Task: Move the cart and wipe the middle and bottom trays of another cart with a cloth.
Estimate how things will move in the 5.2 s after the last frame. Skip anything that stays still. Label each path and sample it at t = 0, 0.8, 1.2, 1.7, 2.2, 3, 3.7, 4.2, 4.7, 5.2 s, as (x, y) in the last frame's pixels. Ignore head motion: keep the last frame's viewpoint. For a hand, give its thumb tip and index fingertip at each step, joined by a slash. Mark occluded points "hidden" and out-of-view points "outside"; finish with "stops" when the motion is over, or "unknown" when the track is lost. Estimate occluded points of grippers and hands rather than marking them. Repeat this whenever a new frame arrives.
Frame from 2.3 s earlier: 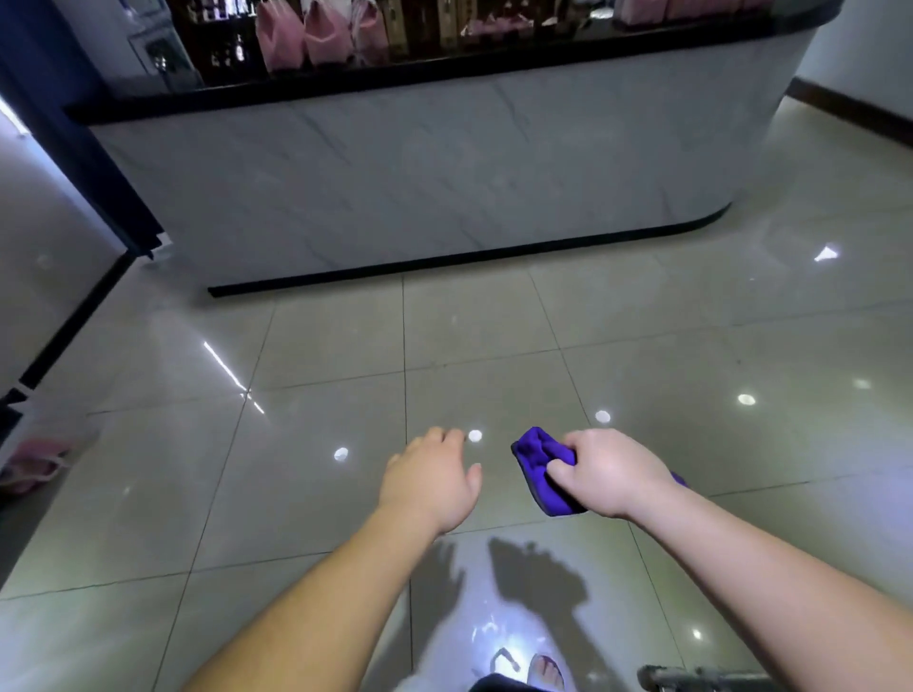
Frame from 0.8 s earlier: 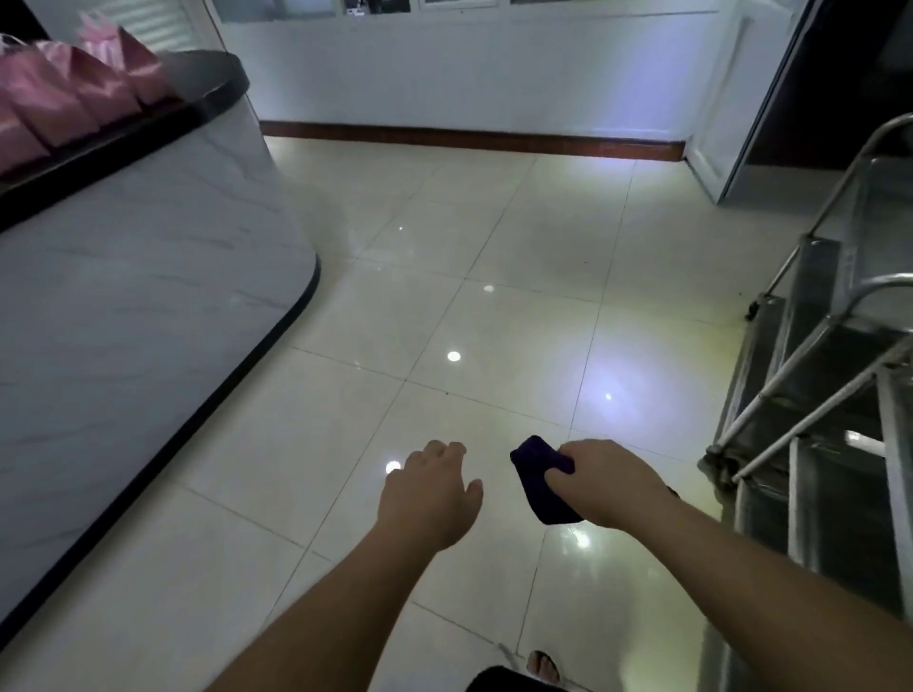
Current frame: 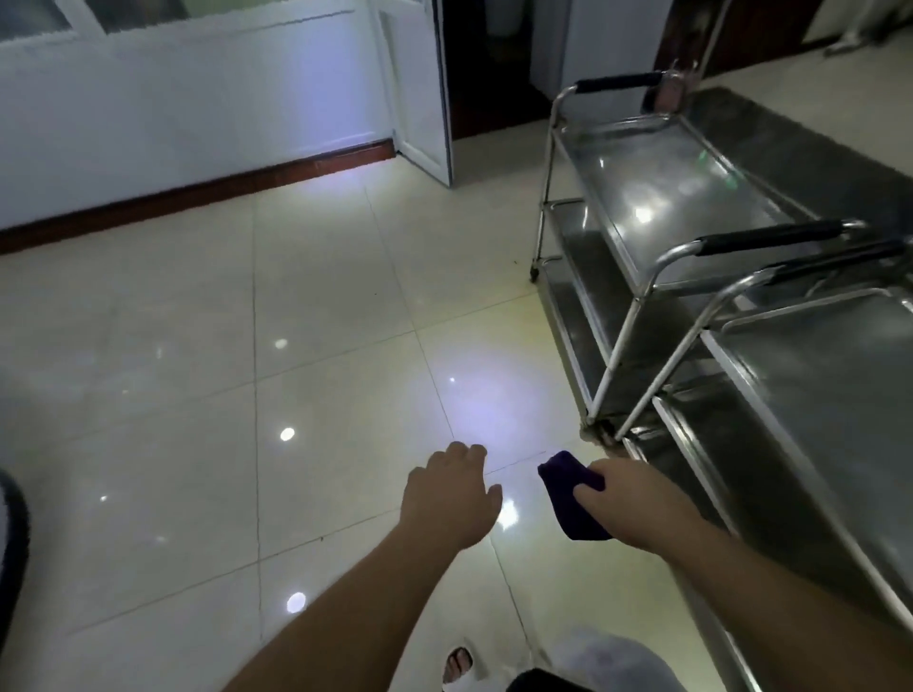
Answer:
dark purple cloth: (573, 495) (695, 372) (696, 372) (700, 410) (700, 436) (693, 421) (700, 408) (745, 417) (759, 445) (700, 425)
left hand: (494, 480)/(478, 451) (626, 341)/(619, 324) (644, 329)/(651, 320) (662, 351)/(670, 346) (653, 384)/(656, 377) (657, 390)/(653, 382) (685, 373)/(680, 378) stops
right hand: (584, 488)/(595, 503) (704, 365)/(707, 383) (704, 370)/(699, 386) (711, 411)/(700, 420) (711, 436)/(698, 446) (699, 422)/(692, 432) (677, 391)/(691, 382) (729, 404)/(747, 402) (747, 431)/(763, 432) (687, 417)/(704, 411)

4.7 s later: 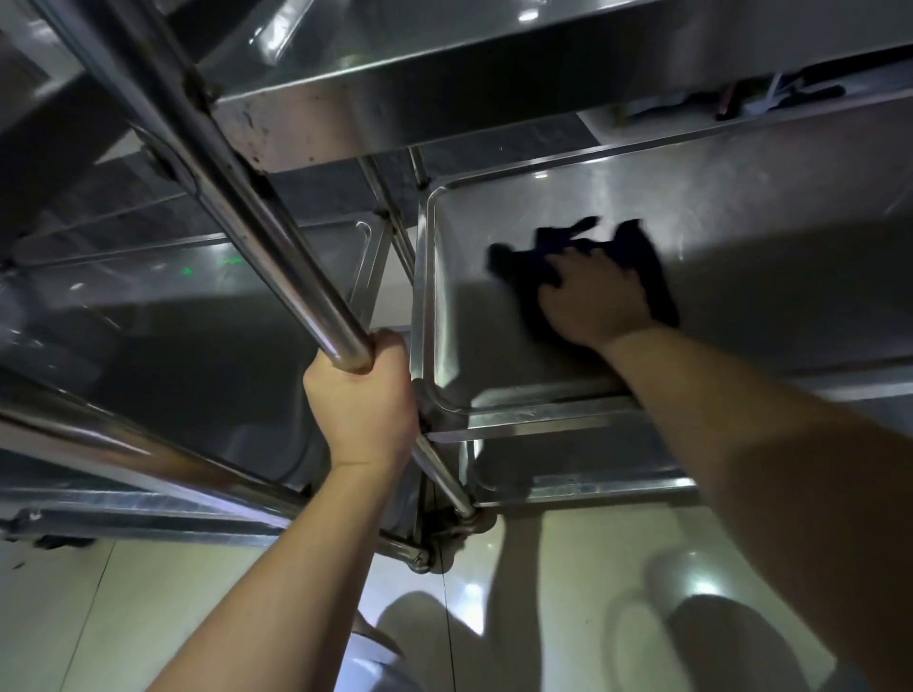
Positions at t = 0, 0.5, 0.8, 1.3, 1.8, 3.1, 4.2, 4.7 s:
dark purple cloth: (582, 278) (525, 364) (790, 323) (571, 275) (712, 296) (824, 318) outside outside
left hand: (385, 339)/(380, 371) (389, 345)/(395, 366) (389, 343)/(391, 363) (388, 340)/(407, 362) (383, 343)/(391, 361) (651, 385)/(623, 381) (727, 334)/(688, 302) (734, 343)/(688, 317)
right hand: (551, 286)/(551, 264) (501, 383)/(489, 342) (745, 335)/(739, 295) (551, 292)/(529, 266) (674, 303)/(661, 278) (782, 331)/(758, 291) outside outside

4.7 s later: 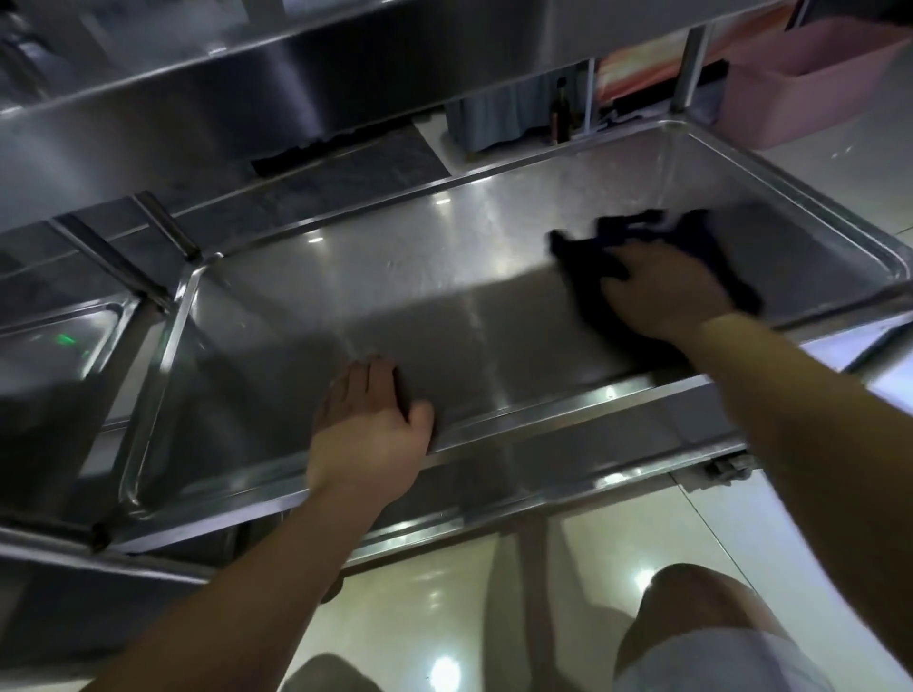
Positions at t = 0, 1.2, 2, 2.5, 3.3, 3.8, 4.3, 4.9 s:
dark purple cloth: (645, 281) (702, 304) (796, 274) (613, 343) (613, 340) (466, 439) (472, 530) (455, 539)
left hand: (413, 398)/(389, 373) (410, 401)/(389, 377) (409, 401)/(387, 380) (405, 402)/(384, 381) (413, 404)/(388, 386) (401, 395)/(394, 388) (394, 395)/(392, 363) (315, 599)/(332, 552)
right hand: (609, 281)/(603, 262) (665, 320)/(663, 288) (767, 276)/(796, 286) (608, 362)/(608, 349) (580, 353)/(586, 349) (453, 426)/(487, 455) (462, 500)/(480, 532) (437, 507)/(457, 533)

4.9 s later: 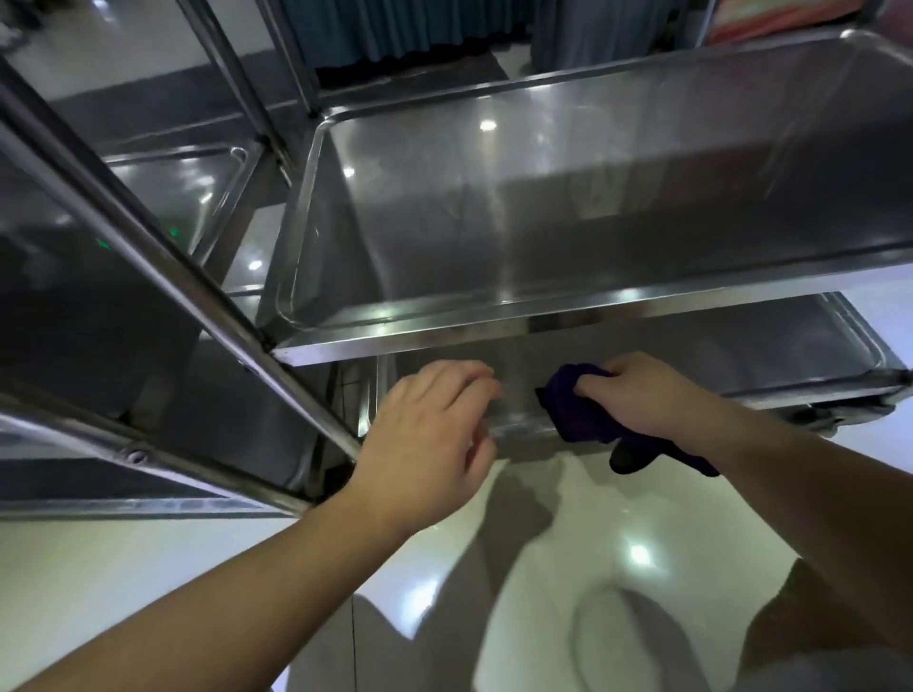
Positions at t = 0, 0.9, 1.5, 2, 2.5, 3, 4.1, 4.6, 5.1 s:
dark purple cloth: (596, 414) (437, 404) (409, 426) (428, 365) (513, 349) (402, 405) (468, 402) (616, 386) (613, 384)
left hand: (476, 435)/(490, 397) (393, 476)/(396, 456) (357, 418)/(353, 420) (348, 415)/(351, 430) (350, 417)/(352, 430) (347, 414)/(351, 428) (345, 419)/(353, 428) (349, 420)/(352, 424) (411, 493)/(400, 501)
right hand: (579, 382)/(598, 409) (432, 386)/(439, 386) (382, 437)/(367, 412) (413, 365)/(413, 340) (488, 345)/(498, 327) (375, 423)/(363, 393) (452, 413)/(441, 382) (603, 398)/(594, 367) (596, 394)/(587, 369)

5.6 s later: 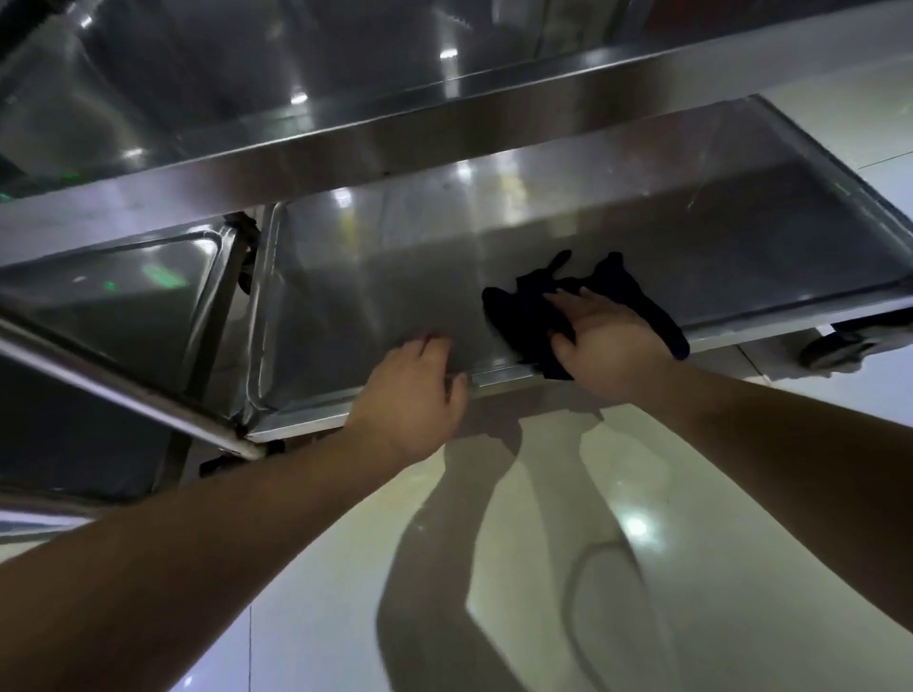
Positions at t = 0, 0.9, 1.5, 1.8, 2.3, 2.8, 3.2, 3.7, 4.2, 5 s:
dark purple cloth: (578, 317) (824, 257) (562, 280) (692, 224) (821, 238) (627, 266) (830, 224) (676, 303) (832, 249) (572, 308)
left hand: (457, 372)/(445, 353) (481, 356)/(463, 322) (477, 357)/(461, 322) (478, 358)/(461, 323) (475, 358)/(460, 320) (478, 358)/(462, 322) (477, 358)/(461, 322) (483, 358)/(465, 322) (480, 357)/(464, 321) (487, 351)/(471, 312)
right hand: (556, 330)/(548, 290) (805, 260)/(808, 237) (538, 298)/(525, 264) (665, 224)/(660, 205) (793, 234)/(810, 234) (607, 281)/(589, 249) (812, 214)/(828, 193) (665, 325)/(684, 325) (816, 245)/(827, 245) (547, 326)/(545, 287)

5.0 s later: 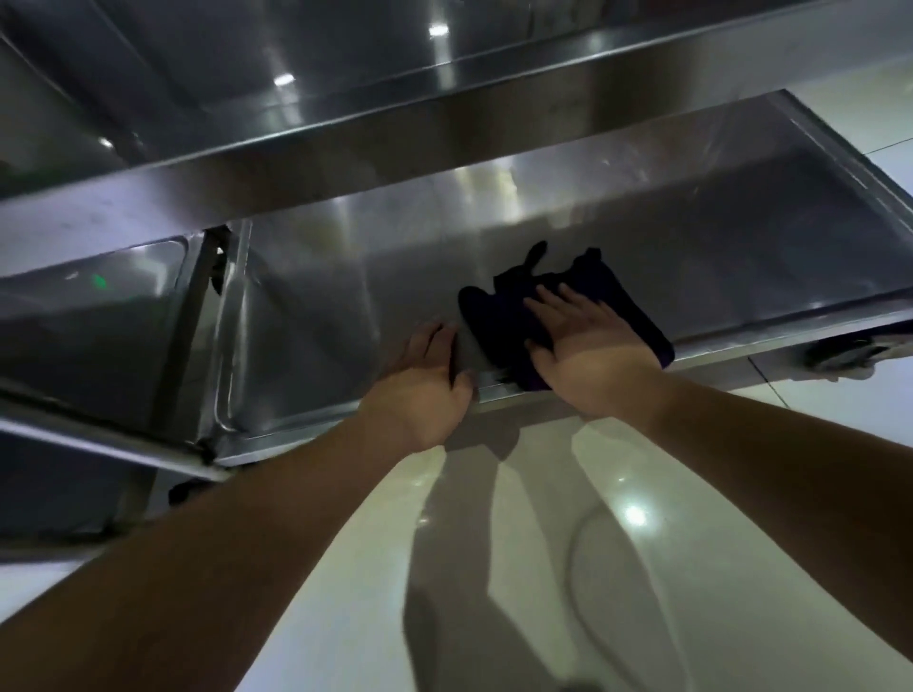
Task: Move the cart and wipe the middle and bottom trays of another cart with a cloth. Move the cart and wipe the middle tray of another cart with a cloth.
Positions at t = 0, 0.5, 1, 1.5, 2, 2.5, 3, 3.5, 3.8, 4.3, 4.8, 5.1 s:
dark purple cloth: (556, 317) (553, 316) (340, 367) (265, 394) (413, 407) (561, 444) (751, 683) hidden hidden hidden hidden hidden
left hand: (465, 366)/(448, 322) (273, 507)/(236, 432) (282, 525)/(226, 438) (263, 546)/(222, 448) (281, 527)/(234, 436) (370, 480)/(365, 403) (437, 676)/(417, 544) unknown
right hand: (530, 338)/(528, 293) (526, 336)/(524, 291) (310, 391)/(310, 347) (250, 417)/(248, 407) (408, 406)/(415, 403) (533, 422)/(573, 443) (737, 605)/outside unknown

